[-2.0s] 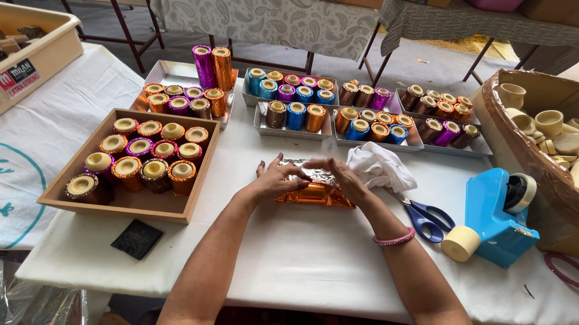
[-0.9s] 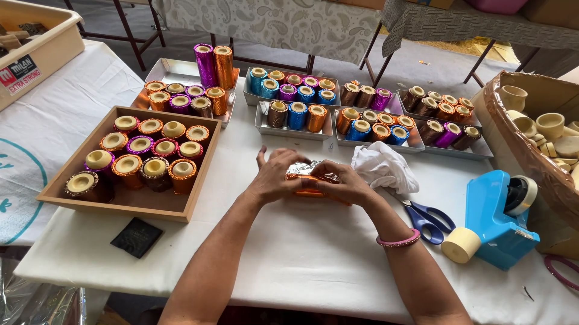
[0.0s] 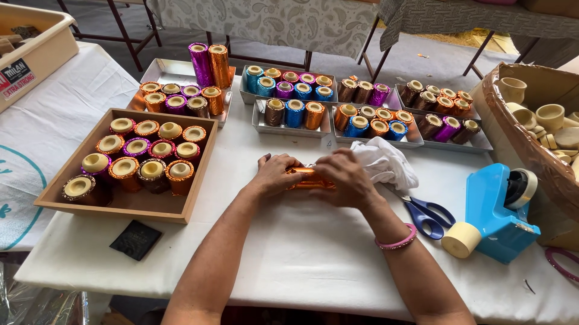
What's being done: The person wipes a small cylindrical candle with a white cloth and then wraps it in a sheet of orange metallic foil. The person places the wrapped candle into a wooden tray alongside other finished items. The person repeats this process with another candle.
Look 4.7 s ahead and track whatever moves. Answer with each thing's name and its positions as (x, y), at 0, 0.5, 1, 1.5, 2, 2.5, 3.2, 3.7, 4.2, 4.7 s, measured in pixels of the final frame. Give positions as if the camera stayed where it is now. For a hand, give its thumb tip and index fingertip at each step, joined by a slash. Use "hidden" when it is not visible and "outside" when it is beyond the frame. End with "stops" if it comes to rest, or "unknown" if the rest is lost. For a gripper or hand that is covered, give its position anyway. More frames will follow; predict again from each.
left hand: (305, 177)/(300, 170) (307, 189)/(305, 161) (302, 184)/(306, 159) (302, 177)/(301, 164) (302, 184)/(297, 169) (296, 173)/(296, 168) (297, 181)/(299, 162) (301, 181)/(300, 167) (306, 180)/(306, 162) (300, 181)/(303, 162)
right hand: (313, 185)/(318, 166) (314, 179)/(316, 167) (312, 181)/(317, 161) (302, 193)/(303, 167) (312, 182)/(308, 166) (306, 184)/(305, 161) (310, 179)/(306, 166) (308, 180)/(310, 161) (310, 178)/(313, 151) (307, 180)/(312, 157)

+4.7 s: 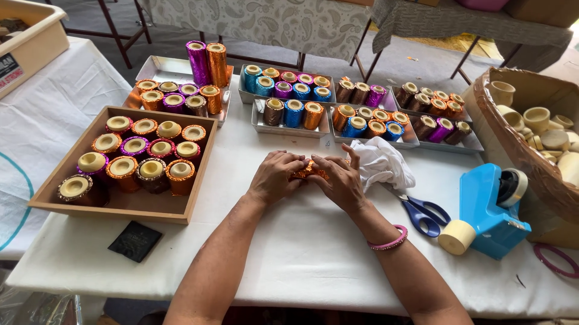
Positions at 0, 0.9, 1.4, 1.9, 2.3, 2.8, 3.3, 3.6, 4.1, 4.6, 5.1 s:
left hand: (302, 180)/(305, 161) (302, 180)/(300, 161) (302, 181)/(301, 162) (307, 183)/(304, 166) (308, 183)/(306, 159) (306, 180)/(306, 148) (305, 178)/(304, 150) (303, 175)/(308, 153) (312, 172)/(278, 124) (310, 177)/(304, 134) (310, 178)/(295, 132)
right hand: (309, 179)/(315, 156) (514, 213)/(506, 216) (517, 226)/(514, 228) (464, 219)/(463, 216) (320, 160)/(318, 146) (312, 163)/(322, 145) (310, 176)/(323, 142) (311, 179)/(316, 146) (306, 179)/(330, 140) (310, 166)/(317, 164) (318, 169)/(336, 139)

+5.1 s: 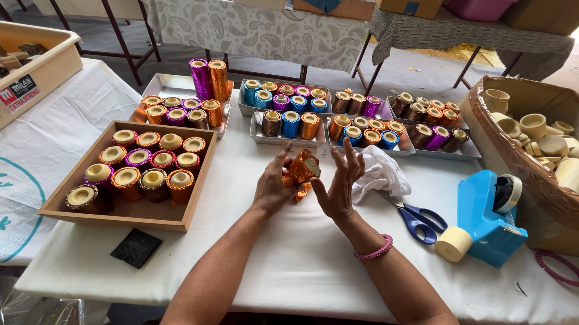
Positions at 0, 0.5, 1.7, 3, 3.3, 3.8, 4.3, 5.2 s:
orange foil-wrapped candle: (301, 173) (303, 176) (300, 171) (310, 178) (311, 177) (310, 179) stops
left hand: (306, 186)/(290, 142) (308, 187)/(293, 146) (302, 184)/(295, 159) (305, 186)/(300, 157) (303, 186)/(301, 157) (302, 181)/(301, 157) (298, 179)/(301, 160) (305, 176)/(303, 163)
right hand: (311, 177)/(329, 148) (311, 183)/(322, 152) (307, 175)/(316, 150) (315, 177)/(324, 153) (315, 177)/(323, 154) (315, 173)/(320, 157) (313, 174)/(318, 160) (309, 175)/(314, 161)

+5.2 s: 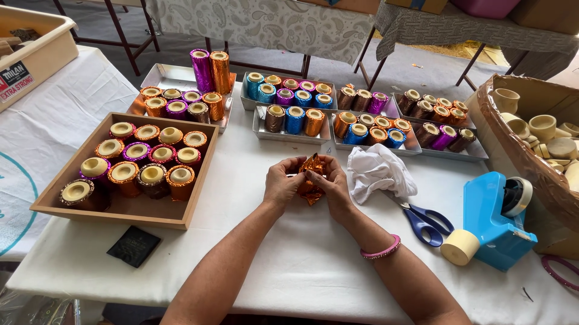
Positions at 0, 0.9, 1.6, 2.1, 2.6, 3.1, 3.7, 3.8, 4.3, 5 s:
left hand: (307, 173)/(305, 159) (305, 169)/(306, 165) (305, 171)/(308, 170) (301, 172)/(307, 167) (303, 173)/(308, 167) (300, 175)/(305, 172) (310, 183)/(309, 166) (308, 181)/(308, 168) (305, 182)/(309, 173) (312, 187)/(312, 172)
right hand: (311, 173)/(316, 158) (318, 171)/(317, 154) (313, 174)/(314, 163) (314, 173)/(316, 163) (310, 175)/(312, 165) (311, 177)/(309, 168) (317, 180)/(316, 176) (318, 177)/(319, 171) (318, 171)/(311, 160) (318, 174)/(311, 169)

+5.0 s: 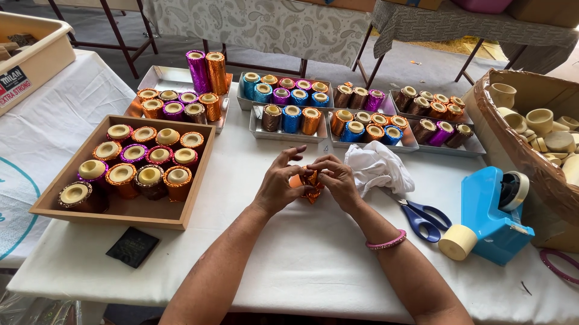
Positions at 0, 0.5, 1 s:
left hand: (310, 187)/(311, 172) (308, 184)/(306, 152) (302, 184)/(302, 169)

